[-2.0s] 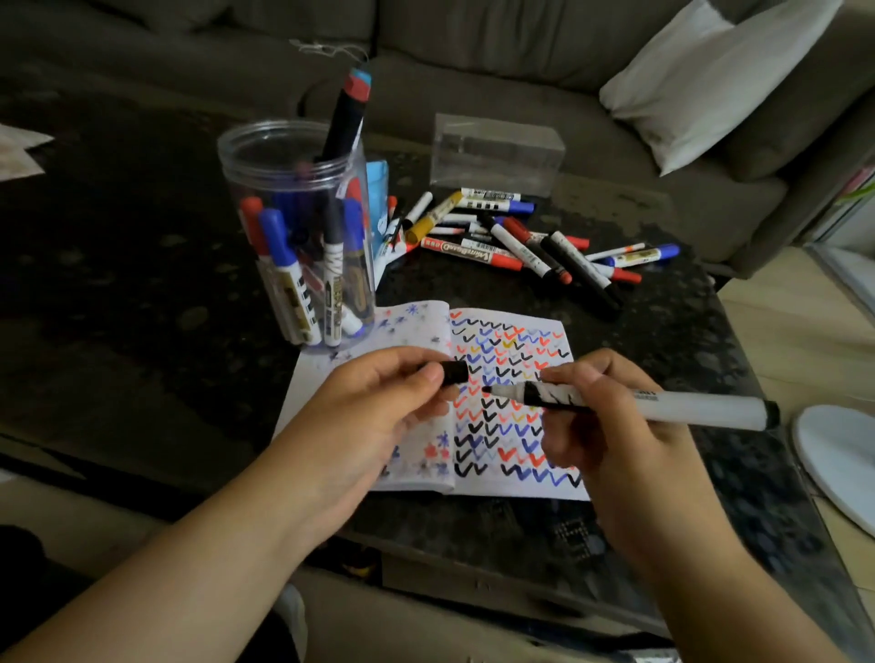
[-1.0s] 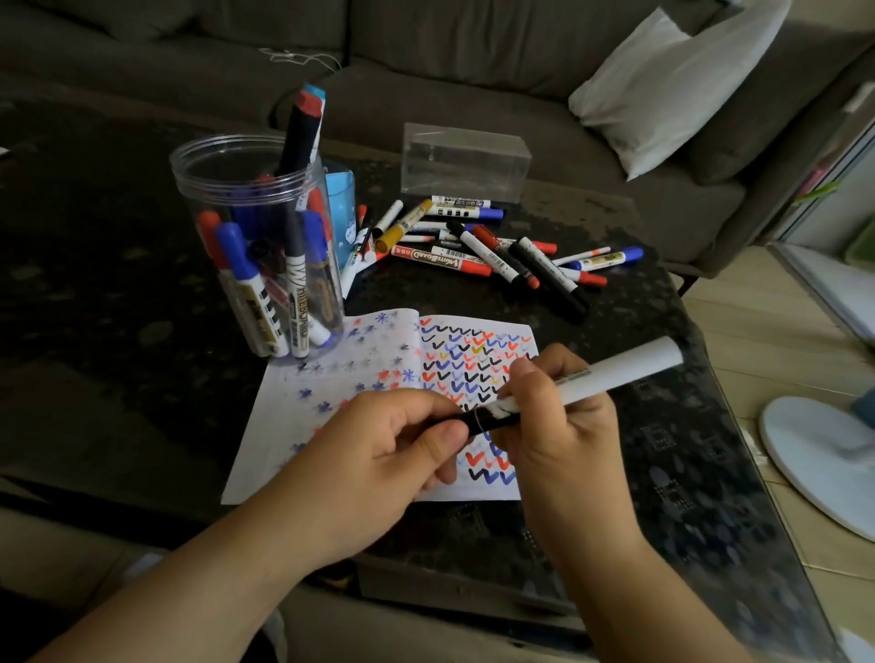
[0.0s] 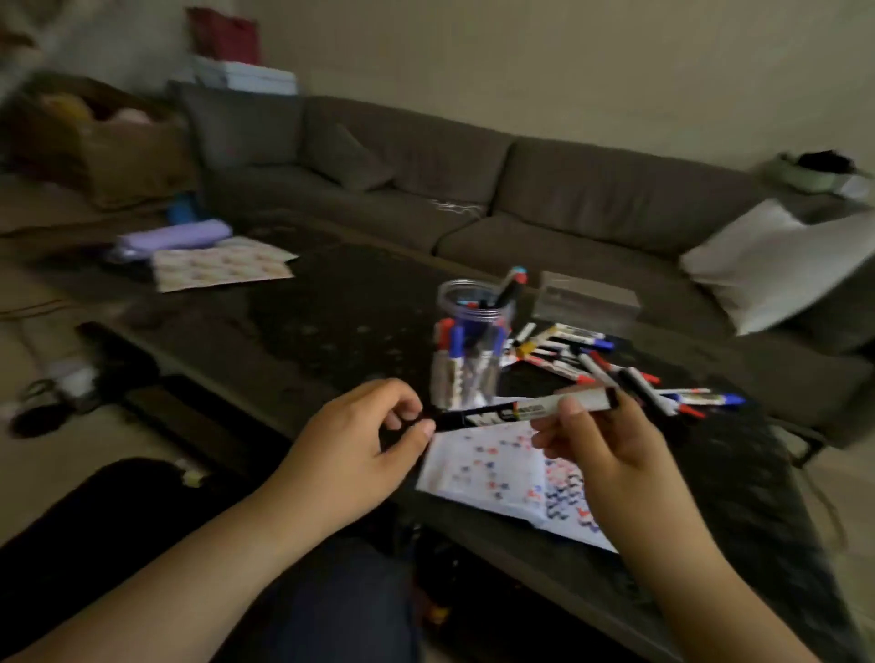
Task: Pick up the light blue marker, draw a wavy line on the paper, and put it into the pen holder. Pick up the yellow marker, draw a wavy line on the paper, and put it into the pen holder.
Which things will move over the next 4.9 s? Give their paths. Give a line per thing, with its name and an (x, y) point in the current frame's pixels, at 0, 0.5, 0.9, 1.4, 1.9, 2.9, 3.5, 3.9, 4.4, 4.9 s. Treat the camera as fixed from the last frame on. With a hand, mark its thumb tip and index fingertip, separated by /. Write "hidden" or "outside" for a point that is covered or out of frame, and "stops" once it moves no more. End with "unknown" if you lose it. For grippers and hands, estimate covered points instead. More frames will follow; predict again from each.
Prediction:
white marker with black zebra pattern: (517, 411) (82, 514) hidden hidden hidden hidden hidden hidden hidden hidden
black marker with red ends: (616, 376) (616, 376) (616, 376) (616, 376) (616, 376) (627, 384) (629, 476) (624, 486) (638, 483) (623, 515)
left hand: (430, 425)/(423, 422) outside (33, 516)/(40, 509) (495, 434)/(503, 427) (600, 420)/(602, 415) (585, 394)/(592, 399) (633, 434)/(646, 447) (595, 414)/(601, 418) (555, 464)/(553, 455) (555, 480)/(553, 470)
right hand: (560, 398)/(547, 405) (85, 496)/(105, 470) (218, 467)/(218, 454) (593, 452)/(591, 442) (648, 458)/(648, 448) (633, 407)/(622, 406) (625, 455)/(606, 473) (611, 473)/(600, 502) (616, 496)/(592, 468) (559, 506)/(563, 510)

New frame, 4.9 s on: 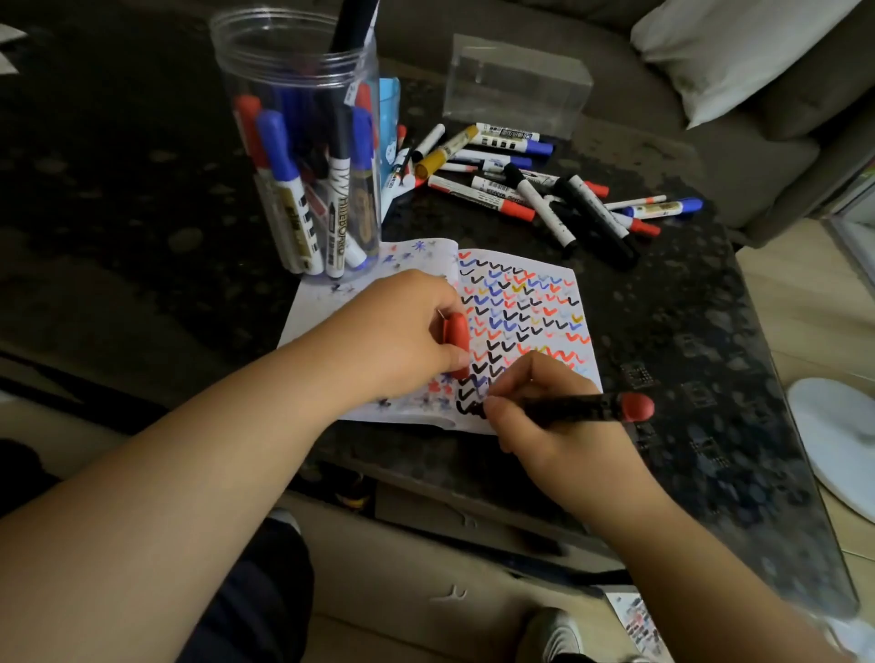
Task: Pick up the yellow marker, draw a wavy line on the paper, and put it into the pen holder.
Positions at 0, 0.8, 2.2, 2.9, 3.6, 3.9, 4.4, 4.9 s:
black marker with red ends: (574, 409) (567, 400) (640, 268) hidden hidden hidden hidden hidden
left hand: (473, 361)/(469, 347) (473, 356)/(471, 347) (503, 317)/(512, 347) (395, 129)/(406, 84) unknown
right hand: (479, 399)/(485, 408) (481, 395)/(505, 410) (629, 272)/(584, 321) (583, 245)/(570, 239) outside outside (405, 338)/(406, 325) (553, 262)/(555, 241)

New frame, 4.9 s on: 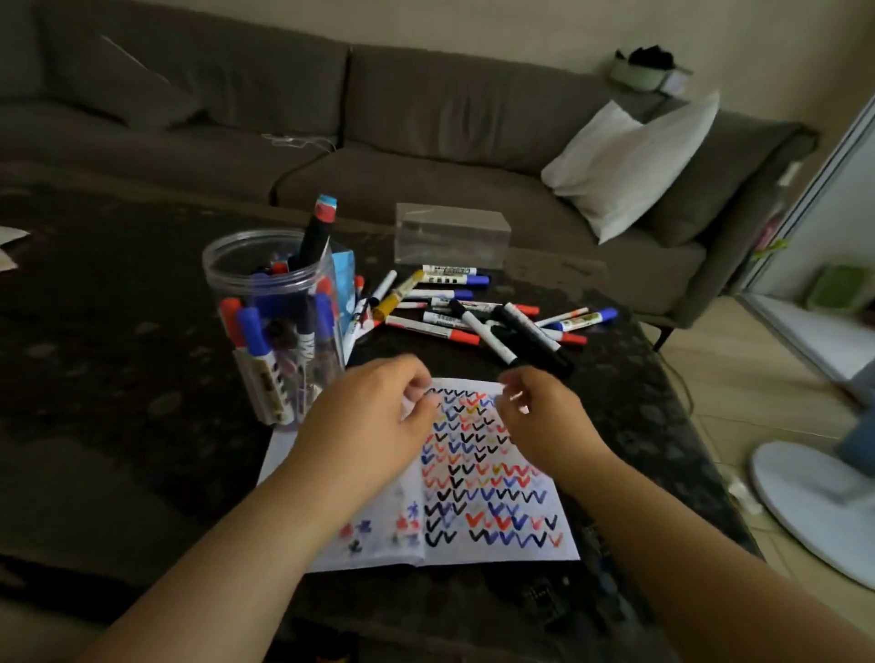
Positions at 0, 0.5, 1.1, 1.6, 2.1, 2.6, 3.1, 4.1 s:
white board marker with black cap: (487, 336) (473, 324) (520, 402) (570, 512) (523, 464) (538, 532) (521, 527) (519, 540)
left hand: (436, 385)/(435, 380) (434, 352)/(431, 343) (466, 357)/(481, 364) (527, 409)/(570, 411) (490, 401)/(509, 411) (448, 433)/(447, 429) (427, 492)/(433, 477) (426, 490)/(431, 475)
right hand: (494, 389)/(494, 369) (472, 316)/(480, 317) (501, 368)/(477, 382) (544, 418)/(511, 456) (499, 457)/(504, 490) (513, 482)/(492, 455) (481, 487)/(441, 530) (449, 535)/(473, 555)

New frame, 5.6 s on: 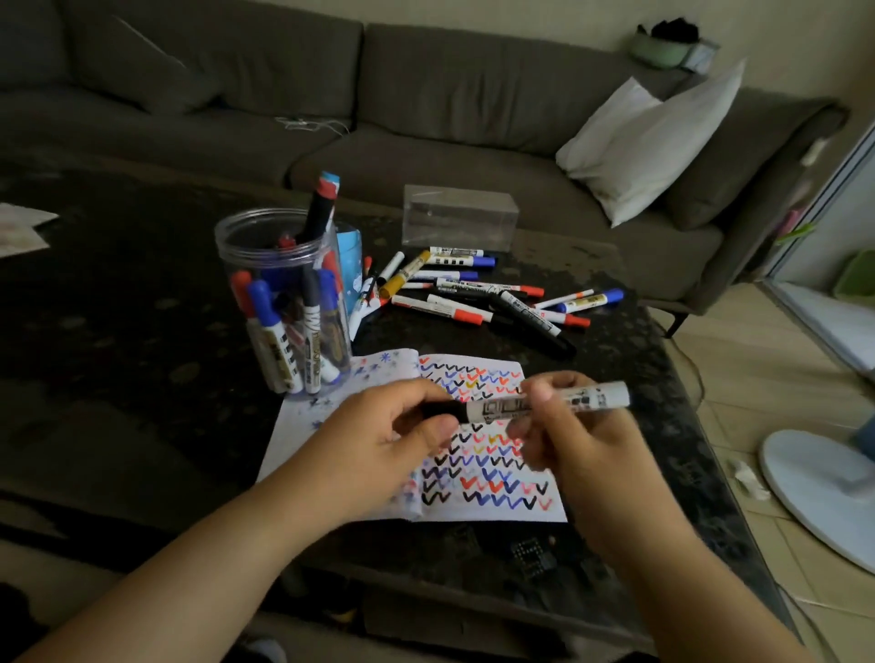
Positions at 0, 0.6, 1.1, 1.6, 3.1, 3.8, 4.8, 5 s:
white board marker with black cap: (530, 403) outside hidden hidden hidden hidden hidden hidden
red and white marker: (436, 309) (436, 309) (436, 309) (436, 309) (486, 321) (561, 593) (525, 508) (559, 557)
left hand: (462, 418)/(471, 415) outside outside (79, 495)/(87, 465) (426, 333)/(432, 325) (524, 450)/(563, 472) (470, 346)/(499, 360) (472, 342)/(486, 343)
right hand: (532, 380)/(510, 407) outside outside (312, 434)/(307, 402) (484, 304)/(486, 295) (550, 475)/(501, 530) (496, 476)/(484, 548) (542, 482)/(502, 526)

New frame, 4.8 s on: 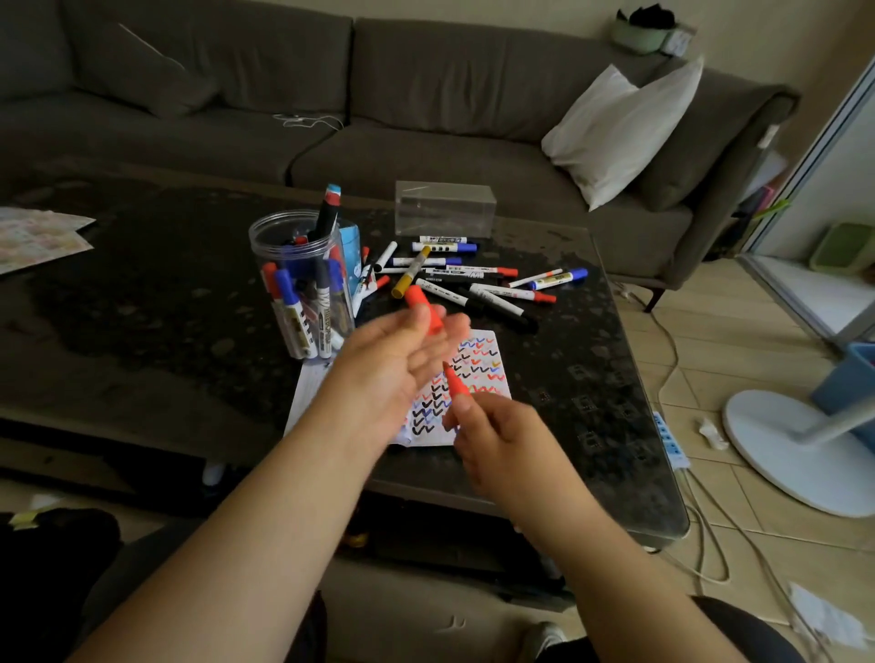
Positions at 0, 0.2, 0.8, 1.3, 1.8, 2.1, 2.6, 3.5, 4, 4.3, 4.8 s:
red and white marker: (470, 410) (493, 442) (495, 424) (471, 429) (467, 434) (474, 433) (493, 406) (518, 387) (380, 353) (347, 253) (299, 238)
left hand: (432, 307)/(451, 315) (434, 305)/(444, 307) (399, 388)/(402, 387) (392, 389)/(396, 390) (387, 391)/(391, 391) (386, 391)/(391, 392) (384, 387)/(390, 375) (438, 407)/(446, 436) (350, 345)/(348, 353) (266, 286)/(267, 261) (254, 285)/(251, 262)
right hand: (450, 390)/(443, 432) (482, 394)/(457, 423) (455, 406)/(444, 415) (432, 416)/(449, 431) (429, 421)/(450, 439) (440, 420)/(456, 436) (457, 379)/(456, 400) (478, 358)/(514, 395) (365, 377)/(351, 333) (333, 245)/(338, 223) (291, 223)/(282, 176)

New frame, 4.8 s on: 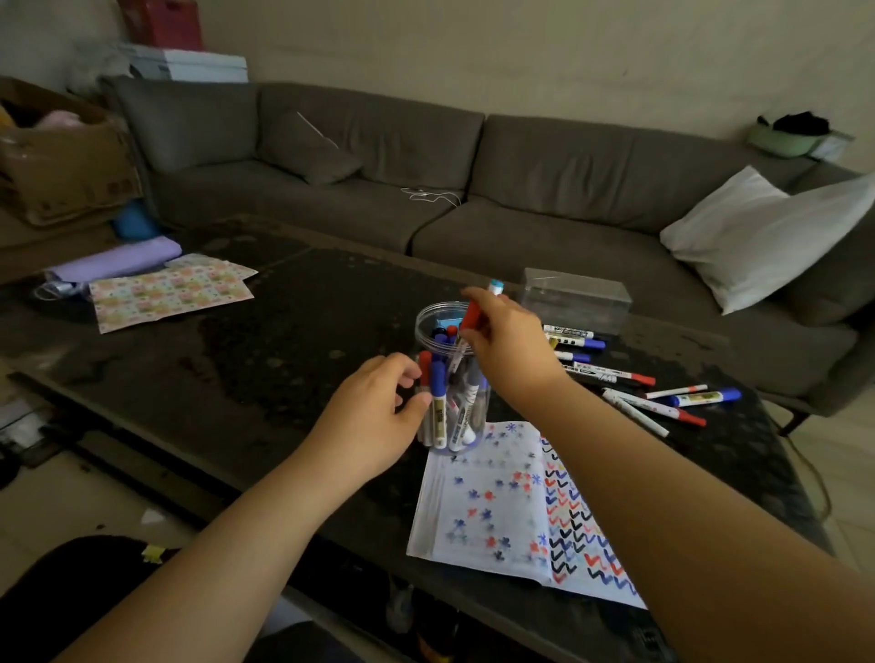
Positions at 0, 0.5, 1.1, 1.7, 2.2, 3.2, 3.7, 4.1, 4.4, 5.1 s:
yellow marker: (541, 367) (541, 367) (541, 367) (563, 380) (638, 525) (625, 550) (664, 581) (670, 592) (669, 612) (652, 618)
yellow marker cap: hidden hidden hidden hidden (654, 452) (552, 442) (546, 494) (539, 512) stops
left hand: (429, 386)/(427, 361) (479, 426)/(479, 411) (533, 422)/(535, 408) (532, 420)/(538, 414) (611, 463)/(612, 460) (570, 439)/(580, 451) (567, 509)/(561, 501) (561, 531)/(550, 516) stops
right hand: (466, 325)/(463, 278) (519, 342)/(519, 296) (560, 396)/(548, 369) (576, 376)/(574, 375) (649, 454)/(614, 461) (614, 539)/(603, 582) (639, 549)/(616, 523) (627, 543)/(592, 548) (595, 574)/(623, 588) (587, 588)/(615, 603)

